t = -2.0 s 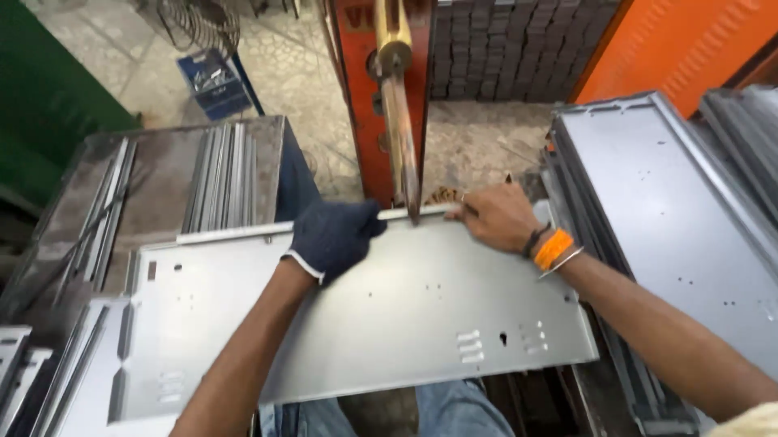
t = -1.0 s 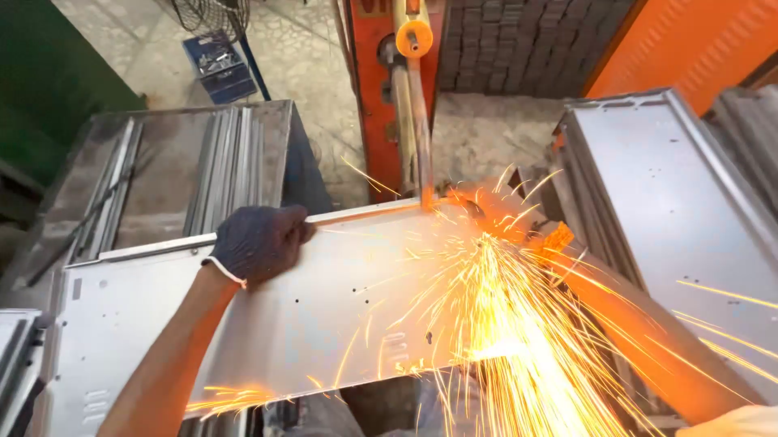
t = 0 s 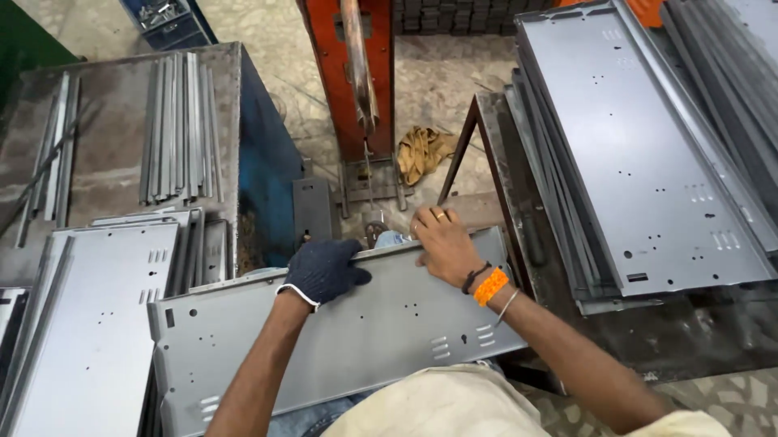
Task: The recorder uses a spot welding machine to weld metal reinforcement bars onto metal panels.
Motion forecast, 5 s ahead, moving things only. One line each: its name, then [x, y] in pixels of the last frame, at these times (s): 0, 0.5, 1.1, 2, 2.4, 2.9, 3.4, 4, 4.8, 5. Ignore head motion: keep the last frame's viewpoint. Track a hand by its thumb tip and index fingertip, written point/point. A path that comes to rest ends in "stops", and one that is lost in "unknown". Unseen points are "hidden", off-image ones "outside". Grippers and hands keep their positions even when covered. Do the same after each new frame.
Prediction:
grey vented metal panel: [346, 334] [346, 332] [280, 319] outside stops
grey vented metal panel: [632, 146] [632, 146] [632, 146] [632, 146] [632, 146] [632, 146] [538, 154] [391, 159] [411, 143] [410, 145]
long metal guide bar: [346, 257] [387, 252] [483, 212] [342, 243] [512, 214] [607, 197] [675, 127] [476, 72] [417, 64] [416, 74]
left hand: [366, 277]/[356, 256] [349, 271]/[338, 255] [262, 292]/[257, 292] [255, 264]/[263, 254] [495, 237]/[500, 232] [560, 217]/[569, 220] [510, 200]/[510, 184] [366, 244]/[365, 224] [244, 136]/[190, 40] [248, 134]/[210, 63]
right hand: [417, 259]/[413, 233] [441, 260]/[442, 241] [533, 246]/[545, 246] [400, 270]/[411, 270] [515, 249]/[522, 246] [595, 205]/[606, 193] [654, 142]/[652, 148] [466, 132]/[466, 121] [411, 70]/[428, 60] [396, 77]/[413, 69]

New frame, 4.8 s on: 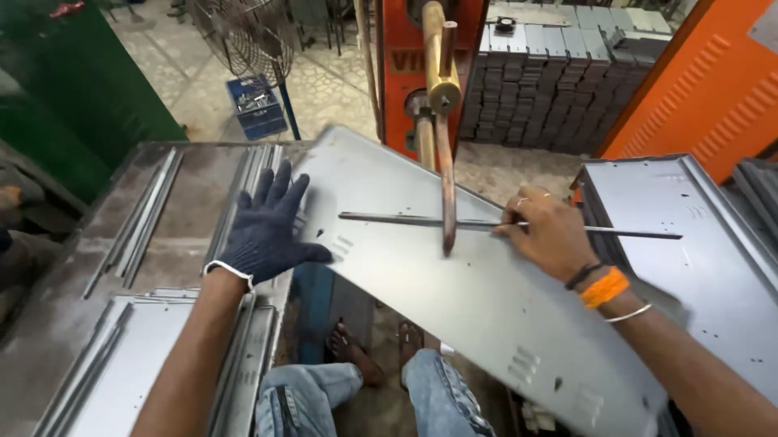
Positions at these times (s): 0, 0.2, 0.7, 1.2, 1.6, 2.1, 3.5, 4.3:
grey vented metal panel: [474, 273] [474, 275] [457, 265] [458, 260] [456, 261] [465, 261] [444, 256] [436, 263]
long metal guide bar: [504, 225] [501, 233] [461, 203] [454, 191] [460, 186] [488, 203] [469, 187] [448, 186]
thin metal reinforcement strip: hidden hidden hidden hidden hidden hidden [168, 136] [418, 200]
left hand: [329, 264]/[304, 179] [331, 261]/[315, 197] [329, 311]/[304, 297] [338, 220]/[324, 181] [329, 198]/[326, 193] [260, 242]/[259, 242] [142, 292]/[151, 280] [334, 219]/[328, 202]
right hand: [498, 230]/[515, 223] [482, 232]/[498, 227] [460, 208]/[476, 193] [457, 195]/[466, 183] [469, 186]/[476, 183] [496, 210]/[510, 212] [478, 188]/[486, 187] [464, 182]/[466, 180]

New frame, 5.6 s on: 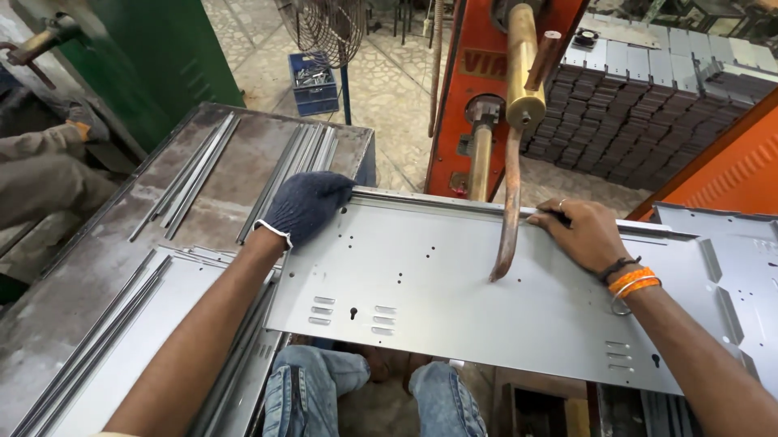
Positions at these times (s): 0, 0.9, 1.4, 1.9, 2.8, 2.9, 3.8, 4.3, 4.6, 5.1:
grey vented metal panel: [492, 285] [489, 287] [496, 287] [492, 287] [495, 360] [487, 358] [570, 389] [643, 411] [655, 406] [467, 342]
long metal guide bar: [498, 209] [520, 213] [516, 212] [515, 212] [511, 265] [508, 268] [578, 290] [636, 302] [641, 297] [485, 253]
thin metal reinforcement strip: [486, 214] [507, 217] [502, 215] [500, 216] [509, 271] [507, 273] [576, 296] [649, 315] [653, 310] [483, 258]
left hand: [344, 194]/[350, 186] [360, 197]/[373, 182] [360, 197]/[364, 184] [361, 193]/[359, 186] [346, 248]/[346, 239] [344, 245]/[348, 235] [427, 260]/[421, 256] [459, 223]/[462, 195] [460, 226]/[471, 198] [449, 268]/[444, 235]
right hand: [534, 219]/[540, 210] [539, 220]/[543, 213] [610, 233]/[613, 226] [612, 230]/[622, 225] [624, 294]/[637, 303] [621, 302]/[630, 303] [670, 321]/[705, 318] [734, 337]/outside [747, 336]/outside [561, 283]/[610, 303]

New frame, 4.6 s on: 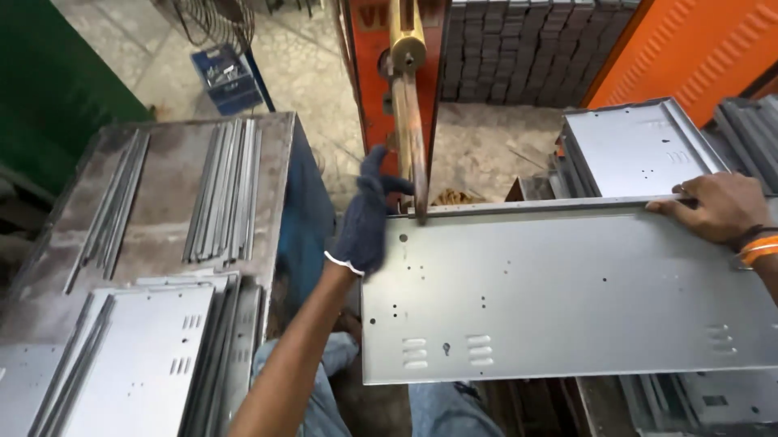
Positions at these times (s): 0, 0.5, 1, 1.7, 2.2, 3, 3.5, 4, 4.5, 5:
grey vented metal panel: [583, 291] [424, 308] [396, 323] [349, 316] [311, 339] outside outside outside outside outside
long metal guide bar: [565, 204] [406, 202] [369, 218] [347, 212] [288, 239] [319, 296] [386, 349] [387, 356] [388, 363] [562, 368]
thin metal reinforcement strip: [565, 210] [406, 207] [375, 223] [353, 217] [293, 244] [325, 300] hidden hidden hidden hidden
left hand: [369, 181]/[380, 153] [369, 223]/[359, 194] [377, 225]/[356, 228] [352, 227]/[335, 232] [287, 246]/[271, 249] [316, 307]/[300, 307] [392, 363]/[373, 351] [388, 385]/[363, 363] [382, 384]/[357, 362] [341, 358]/[324, 346]
right hand: [651, 210]/[690, 204] [484, 210]/[532, 215] [476, 219]/[492, 211] [458, 214]/[468, 208] [456, 216]/[453, 210] [481, 261]/[483, 260] [535, 344]/[529, 331] [454, 375]/[459, 344] [428, 375]/[440, 348] [609, 390]/[616, 395]

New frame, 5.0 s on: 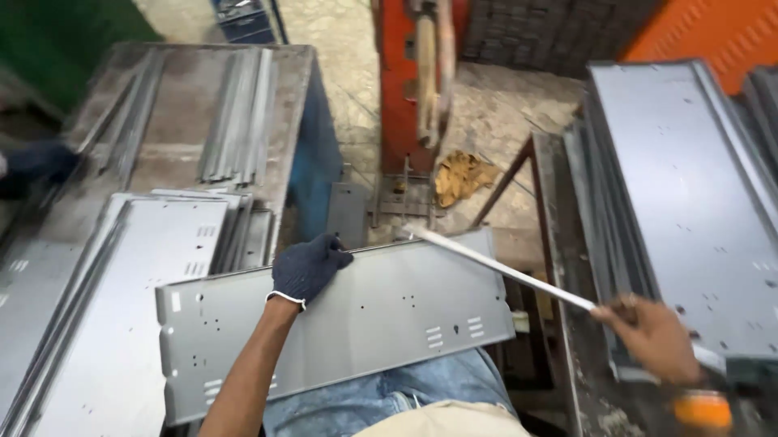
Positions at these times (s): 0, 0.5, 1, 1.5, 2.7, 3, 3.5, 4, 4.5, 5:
grey vented metal panel: [340, 328] [117, 353] [85, 343] [142, 236] stops
grey vented metal panel: [687, 206] [687, 206] [687, 206] [687, 206] [577, 213] [499, 200] [440, 201] [438, 164] [445, 171] [443, 173]
long metal guide bar: [553, 291] [356, 242] [343, 265] [451, 278] [717, 214] [622, 169] [547, 172] [580, 130] [439, 70] [432, 72]
left hand: [350, 258]/[335, 247] [79, 294]/[74, 302] [196, 280]/[181, 292] [383, 243]/[393, 249] [554, 259]/[552, 250] [479, 268]/[476, 252] [403, 284]/[393, 264] [319, 170]/[297, 115] [313, 119]/[304, 84] [281, 90]/[283, 81]
right hand: [593, 310]/[599, 317] [407, 285]/[413, 287] [388, 292]/[396, 294] [482, 311]/[501, 308] [695, 238]/[702, 248] [594, 225]/[601, 212] [528, 221]/[532, 207] [553, 135]/[565, 128] [453, 80]/[469, 63] [477, 72]/[482, 71]

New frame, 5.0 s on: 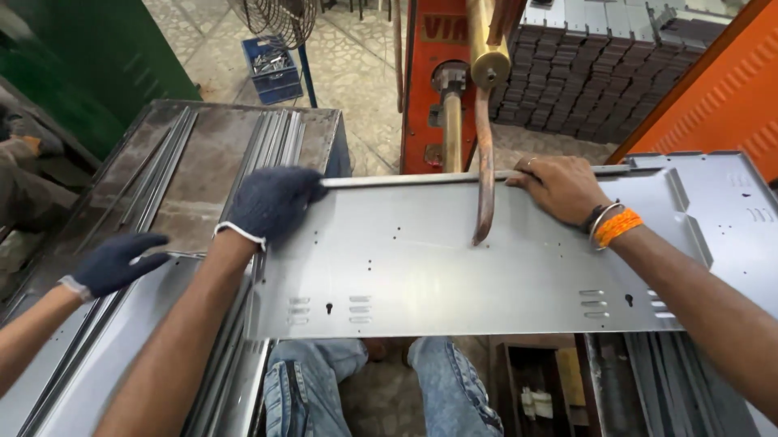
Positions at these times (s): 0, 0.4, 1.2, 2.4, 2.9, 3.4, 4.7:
grey vented metal panel: [468, 257] [475, 257] [459, 242] [464, 248] stops
long metal guide bar: [468, 177] [516, 189] [512, 186] [510, 187] [487, 176] [475, 175] [467, 171]
thin metal reinforcement strip: hidden hidden hidden [275, 225] [253, 205] [295, 232] [455, 178]
left hand: [310, 189]/[313, 179] [272, 218]/[267, 210] [299, 233]/[292, 235] [277, 259]/[274, 260] [236, 278]/[242, 274] [139, 260]/[144, 253] [299, 182]/[301, 173]
right hand: [515, 178]/[519, 173] [540, 206]/[545, 203] [541, 210]/[550, 215] [534, 212]/[546, 216] [520, 186]/[525, 185] [507, 176]/[510, 172] [512, 175]/[522, 171]

